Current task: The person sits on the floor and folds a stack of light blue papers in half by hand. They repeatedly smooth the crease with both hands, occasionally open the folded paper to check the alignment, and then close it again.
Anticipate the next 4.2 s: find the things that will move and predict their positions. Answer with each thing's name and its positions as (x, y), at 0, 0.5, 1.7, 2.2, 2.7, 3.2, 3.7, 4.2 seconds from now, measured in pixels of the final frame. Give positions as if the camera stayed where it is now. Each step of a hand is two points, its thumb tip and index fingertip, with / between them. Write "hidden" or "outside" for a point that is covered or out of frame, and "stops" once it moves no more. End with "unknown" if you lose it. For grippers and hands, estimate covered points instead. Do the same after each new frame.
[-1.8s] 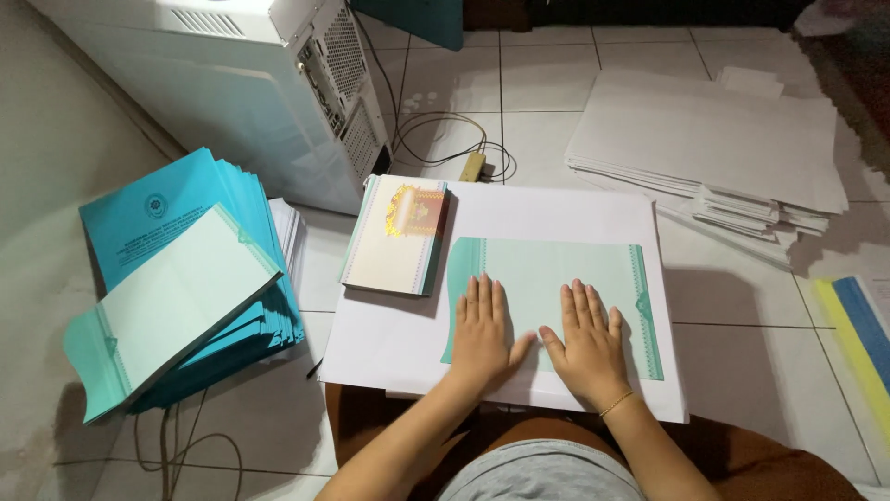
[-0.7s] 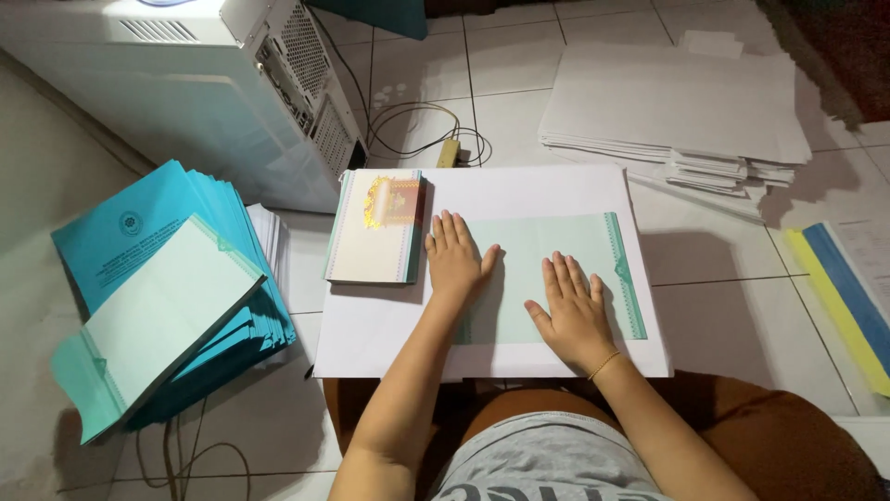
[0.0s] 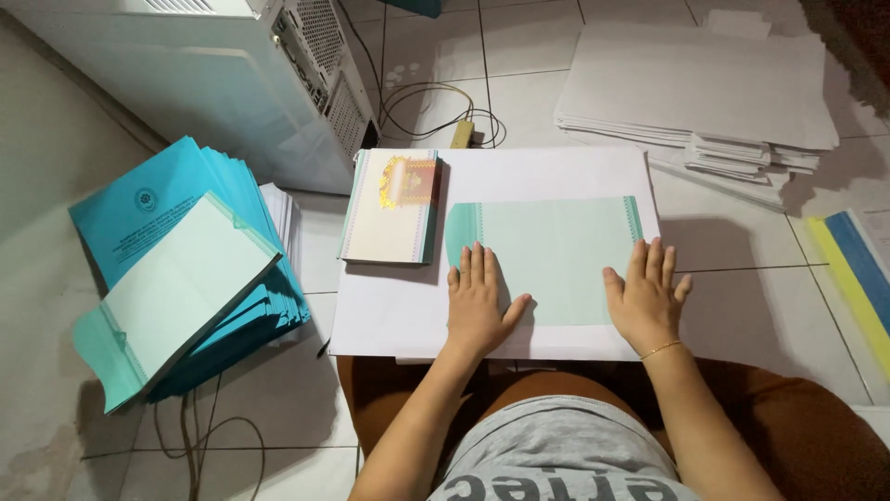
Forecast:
folded cream card with pale blue inside and teal edges: (391, 206) (391, 206) (506, 291) (541, 286) (551, 278) (568, 259) (556, 262) (551, 258)
left hand: (531, 295)/(488, 253) (417, 267)/(381, 240) (537, 325)/(550, 308) (496, 324)/(479, 303) (493, 321)/(487, 298) (481, 284)/(471, 269) (456, 286)/(448, 263) (526, 271)/(494, 252)
right hand: (608, 268)/(640, 246) (437, 241)/(447, 215) (552, 320)/(566, 283) (657, 312)/(642, 297) (596, 338)/(613, 313) (636, 299)/(665, 280) (624, 295)/(651, 276) (622, 294)/(648, 273)

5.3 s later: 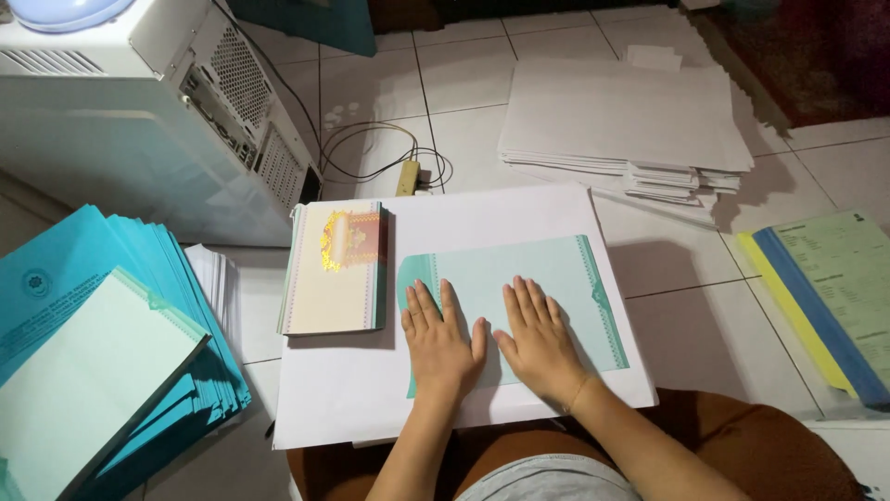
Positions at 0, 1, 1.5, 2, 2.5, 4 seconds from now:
right hand: (496, 332)/(505, 290) (488, 303)/(499, 264) (533, 387)/(531, 337) (521, 368)/(528, 324) (501, 342)/(505, 297) (497, 354)/(505, 308)

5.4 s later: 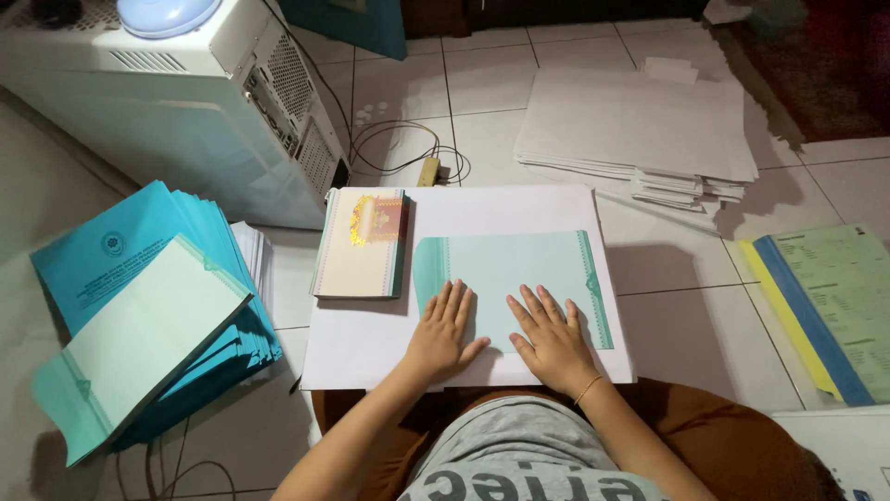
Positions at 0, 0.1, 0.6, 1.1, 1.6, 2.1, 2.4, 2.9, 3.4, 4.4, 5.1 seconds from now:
left hand: (491, 340)/(469, 293) (482, 296)/(456, 255) (498, 370)/(469, 320) (490, 283)/(453, 250) (494, 339)/(462, 297) stops
right hand: (511, 335)/(506, 301) (511, 336)/(507, 301) (511, 335)/(507, 300) (510, 337)/(507, 302) (500, 298)/(510, 267) (506, 350)/(511, 305) (494, 267)/(506, 238) (499, 318)/(506, 281) (513, 341)/(518, 301) (501, 325)/(509, 290) (503, 337)/(518, 296)

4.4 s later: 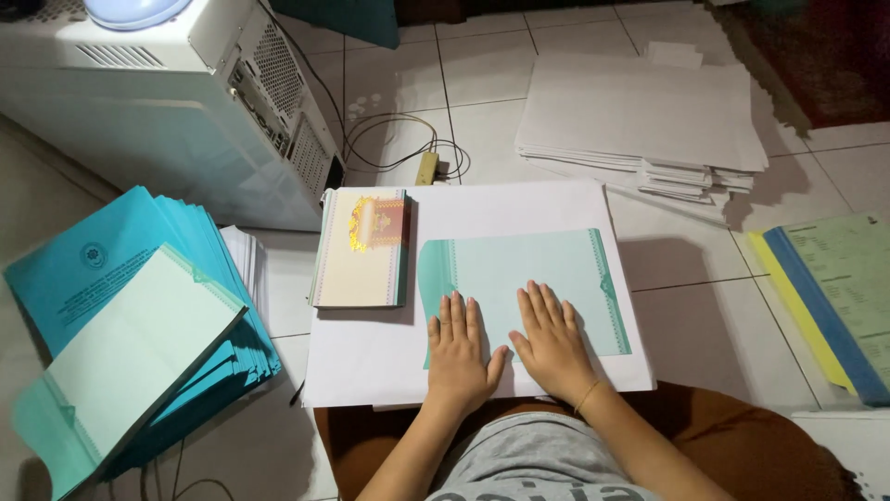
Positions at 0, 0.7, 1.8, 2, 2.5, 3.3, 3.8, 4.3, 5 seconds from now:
folded cream card with pale green inside and teal edges: (360, 246) (360, 246) (360, 246) (360, 246) (360, 246) (360, 246) (360, 246) (379, 267) (482, 270)
left hand: (508, 347)/(470, 302) (507, 345)/(472, 298) (494, 254)/(447, 223) (518, 316)/(479, 269) (485, 261)/(446, 229) (520, 330)/(489, 285) (452, 359)/(442, 327) (364, 341)/(365, 312) (466, 326)/(466, 307)
right hand: (512, 332)/(519, 293) (514, 344)/(529, 300) (536, 340)/(577, 294) (536, 340)/(577, 294) (538, 339)/(577, 294) (539, 341)/(579, 297) (530, 337)/(559, 286) (396, 335)/(383, 298) (527, 328)/(526, 319)

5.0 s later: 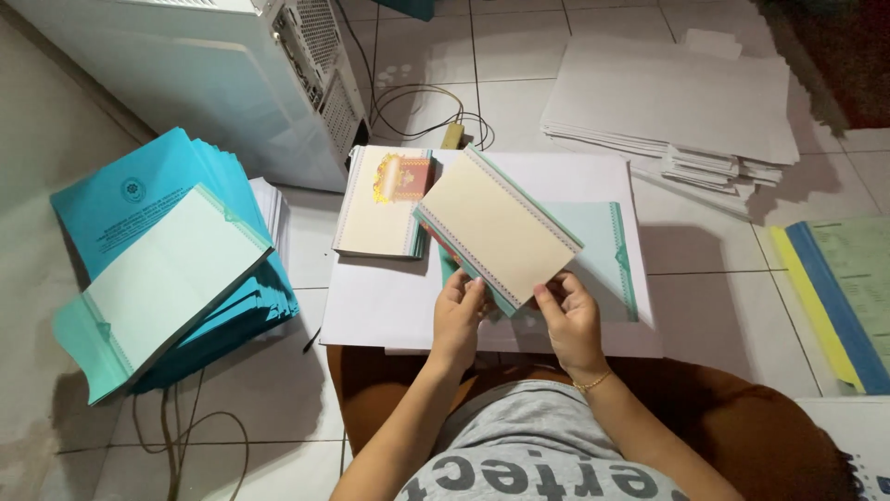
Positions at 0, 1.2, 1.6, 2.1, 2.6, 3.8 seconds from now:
folded cream card with pale green inside and teal edges: (498, 230) (543, 263) stops
left hand: (478, 281)/(480, 265) (455, 275)/(450, 271) (459, 274)/(435, 258) (479, 270)/(475, 252) (517, 266)/(480, 230) (508, 261)/(477, 224)
right hand: (538, 284)/(538, 276) (633, 292)/(641, 276) (630, 293)/(635, 278) (625, 292)/(623, 280) (562, 288)/(553, 263) (519, 278)/(536, 240)

